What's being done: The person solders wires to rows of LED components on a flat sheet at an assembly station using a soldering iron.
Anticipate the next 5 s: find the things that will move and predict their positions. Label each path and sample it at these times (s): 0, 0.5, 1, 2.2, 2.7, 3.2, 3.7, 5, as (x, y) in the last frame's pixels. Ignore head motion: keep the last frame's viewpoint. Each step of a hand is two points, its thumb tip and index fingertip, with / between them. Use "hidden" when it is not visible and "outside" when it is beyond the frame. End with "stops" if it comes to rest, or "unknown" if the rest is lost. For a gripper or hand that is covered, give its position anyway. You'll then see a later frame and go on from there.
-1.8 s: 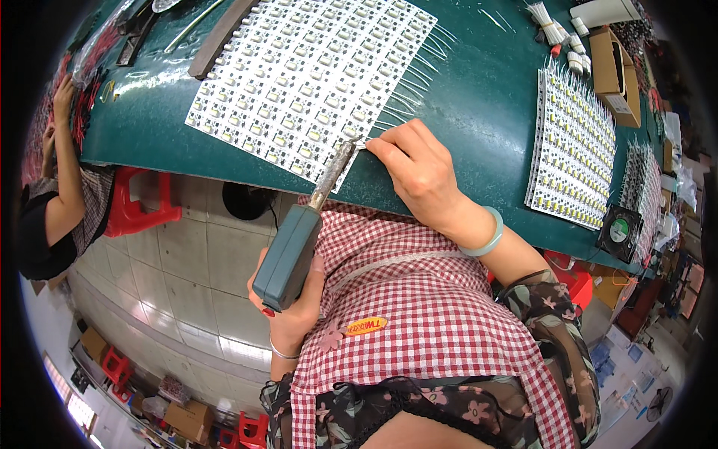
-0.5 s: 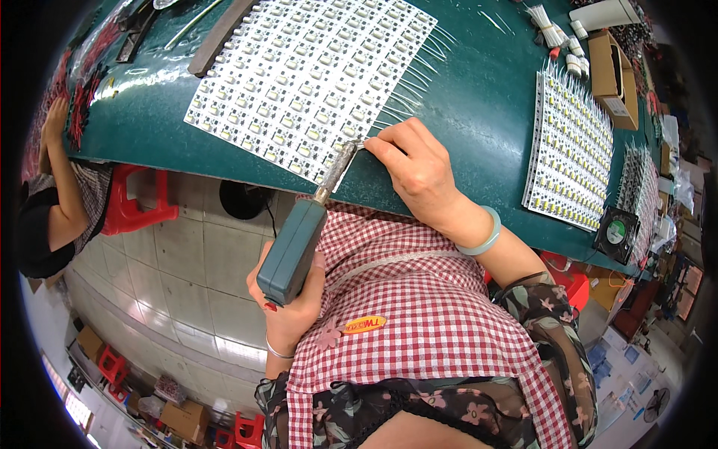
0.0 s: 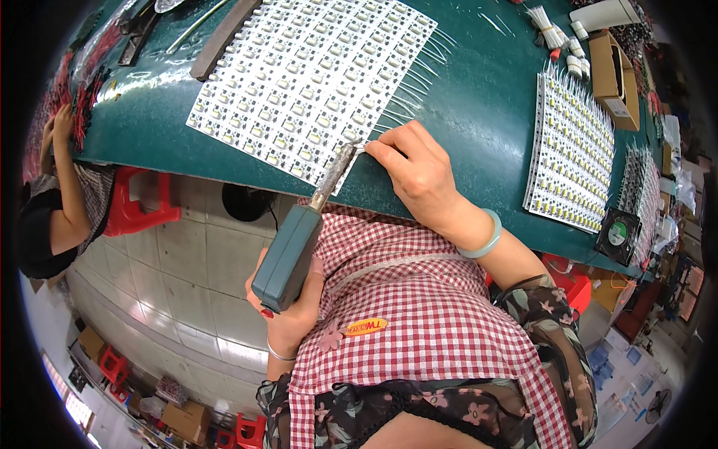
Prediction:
teal soldering gun: (291, 250) (291, 249) (283, 256) (294, 258) (285, 265) (296, 259) (283, 271) (294, 266)
short white wire: (362, 149) (361, 149) (361, 148) (358, 160) (358, 160) (359, 159) (357, 160) (356, 164)
left hand: (313, 260)/(301, 251) (317, 263)/(306, 252) (308, 269)/(287, 244) (319, 269)/(304, 260) (314, 274)/(298, 263) (319, 269)/(306, 259) (309, 278)/(291, 266) (317, 275)/(303, 265)
right hand: (385, 161)/(377, 149) (385, 158)/(375, 148) (383, 159)/(375, 149) (382, 169)/(372, 161) (380, 168)/(372, 161) (380, 168)/(372, 161) (378, 169)/(369, 160) (380, 175)/(371, 168)

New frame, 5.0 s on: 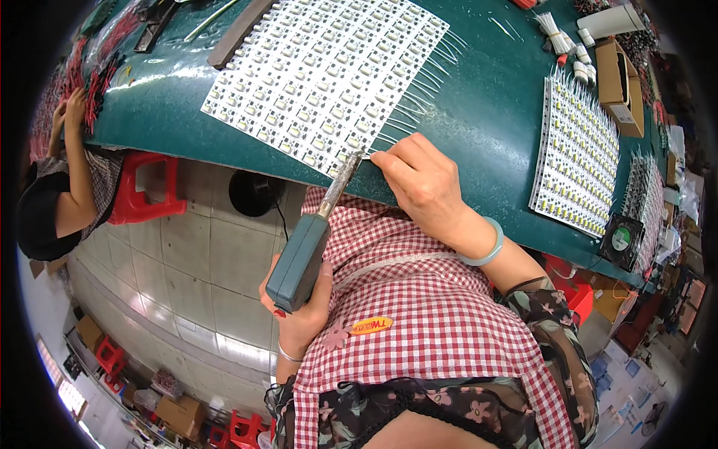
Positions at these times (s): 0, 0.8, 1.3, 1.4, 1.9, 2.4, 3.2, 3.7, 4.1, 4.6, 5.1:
teal soldering gun: (301, 256) (293, 262) (296, 265) (287, 273) (298, 257) (290, 267) (290, 273) (261, 214) (295, 144) (307, 112) (308, 139)
short white wire: (368, 157) (367, 157) (368, 157) (368, 156) (368, 156) (365, 157) (364, 161) (340, 209) (346, 189) (402, 106) (380, 188)
left hand: (323, 266)/(310, 255) (320, 269)/(303, 258) (322, 272)/(310, 265) (315, 276)/(298, 261) (322, 267)/(306, 257) (319, 275)/(303, 258) (314, 276)/(296, 259) (300, 223)/(274, 201) (334, 166)/(310, 135) (351, 138)/(328, 100) (364, 174)/(337, 133)
right hand: (390, 169)/(382, 161) (388, 167)/(380, 158) (387, 165)/(379, 157) (387, 164)/(380, 156) (387, 168)/(382, 161) (385, 171)/(381, 162) (384, 174)/(380, 165) (355, 209)/(354, 200) (361, 186)/(356, 178) (411, 114)/(411, 105) (386, 195)/(379, 183)

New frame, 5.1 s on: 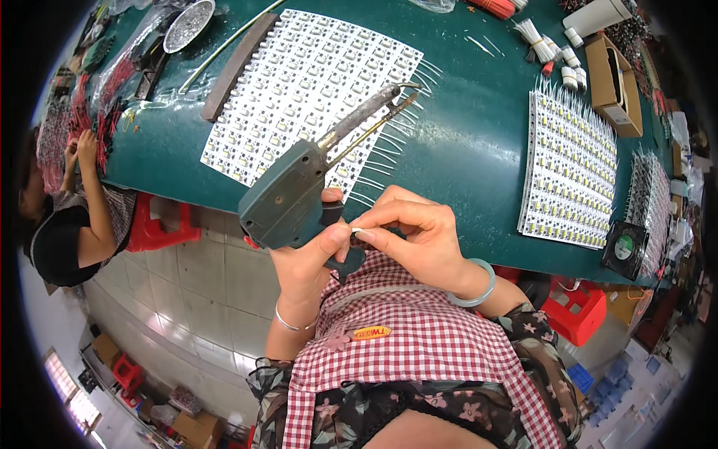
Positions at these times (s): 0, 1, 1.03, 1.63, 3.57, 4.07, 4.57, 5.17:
teal soldering gun: (289, 191) (276, 287) (277, 289) (293, 298) (298, 302) (291, 308) (293, 304) (289, 309)
short white wire: (357, 230) (355, 207) (354, 207) (351, 211) hidden (347, 210) stops
left hand: (340, 220)/(316, 182) (306, 297)/(285, 273) (306, 299)/(287, 276) (316, 304)/(304, 295) (318, 308)/(308, 297) (315, 308)/(301, 299) stops
right hand: (364, 235)/(356, 225) (370, 210)/(365, 207) stops

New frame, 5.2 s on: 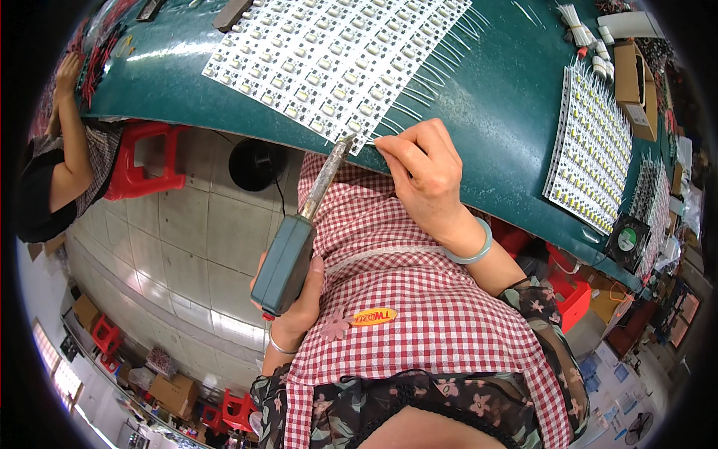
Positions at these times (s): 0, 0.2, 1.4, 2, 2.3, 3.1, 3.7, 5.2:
teal soldering gun: (286, 259) (284, 262) (286, 273) (286, 271) (291, 268) (297, 261) (287, 270) (281, 276)
short white wire: (371, 144) (373, 147) (363, 152) stops
left hand: (318, 261)/(299, 247) (315, 264)/(297, 251) (313, 270)/(301, 259) (315, 270)/(300, 257) (315, 269)/(301, 252) (318, 268)/(307, 255) (314, 267)/(301, 254) (311, 273)/(298, 261)
right hand: (387, 150)/(385, 143) (389, 151)/(387, 146) (377, 159)/(375, 155) (379, 163)/(376, 156) (376, 162)/(376, 157) stops

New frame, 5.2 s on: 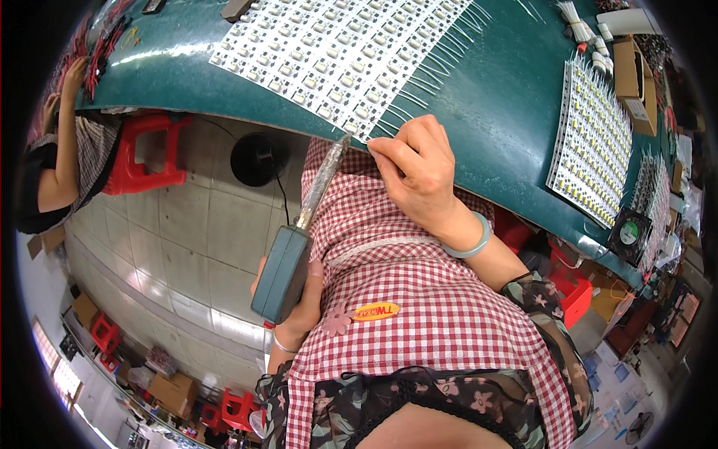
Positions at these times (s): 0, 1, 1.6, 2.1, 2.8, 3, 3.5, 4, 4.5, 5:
teal soldering gun: (284, 267) (261, 203) (257, 167) (215, 95) (206, 20) outside (268, 2) outside outside outside
short white wire: (367, 140) (378, 150) stops
short white wire: (527, 10) (527, 10) (527, 10) outside outside outside outside outside outside outside
left hand: (314, 265)/(301, 252) (297, 209)/(281, 186) (291, 171)/(278, 153) (252, 107)/(234, 86) (265, 36)/(244, 5) (297, 11)/outside (302, 21)/(294, 4) (358, 9)/outside stops
right hand: (379, 151)/(378, 145) (528, 12)/(529, 12) (508, 17)/(524, 18) (507, 16)/(510, 5) (496, 27)/(492, 22) (500, 32)/(498, 25) (504, 36)/(502, 30) (491, 7)/outside (494, 24)/(489, 18) (478, 8)/outside

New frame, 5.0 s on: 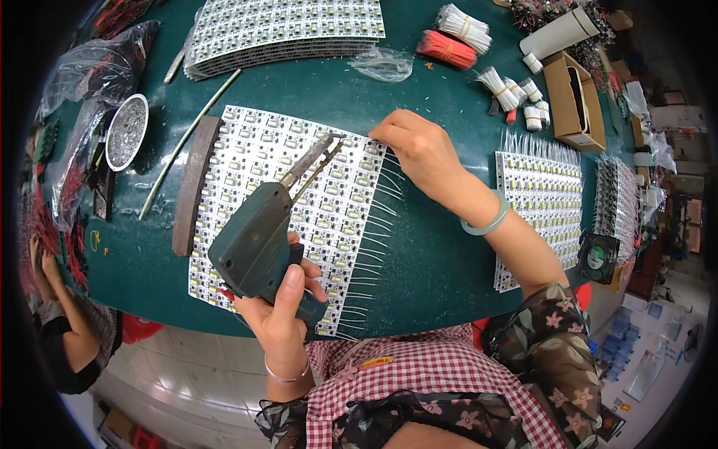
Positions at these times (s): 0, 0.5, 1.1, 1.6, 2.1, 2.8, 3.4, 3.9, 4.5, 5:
teal soldering gun: (258, 237) (275, 234) (292, 232) (296, 229) (294, 230) (305, 228) (291, 235) (278, 239) (287, 234) (293, 233)
short white wire: (369, 138) (370, 140) (363, 145) (359, 146) (363, 144) (363, 145) (363, 144) (365, 150) stops
left hand: (293, 266)/(271, 228) (321, 261)/(295, 234) (323, 255)/(303, 233) (332, 254)/(314, 242) (331, 253)/(313, 241) (332, 252)/(315, 236) (328, 256)/(310, 242) (311, 258)/(294, 236) (323, 256)/(305, 242) (328, 256)/(312, 244)
right hand: (394, 141)/(377, 132) (393, 147)/(381, 141) (384, 149)/(372, 144) (378, 147)/(370, 143) (383, 147)/(373, 144) (382, 149)/(373, 143) (382, 149)/(374, 144) (383, 160)/(380, 155) (377, 162)/(373, 155) (377, 162)/(373, 157)

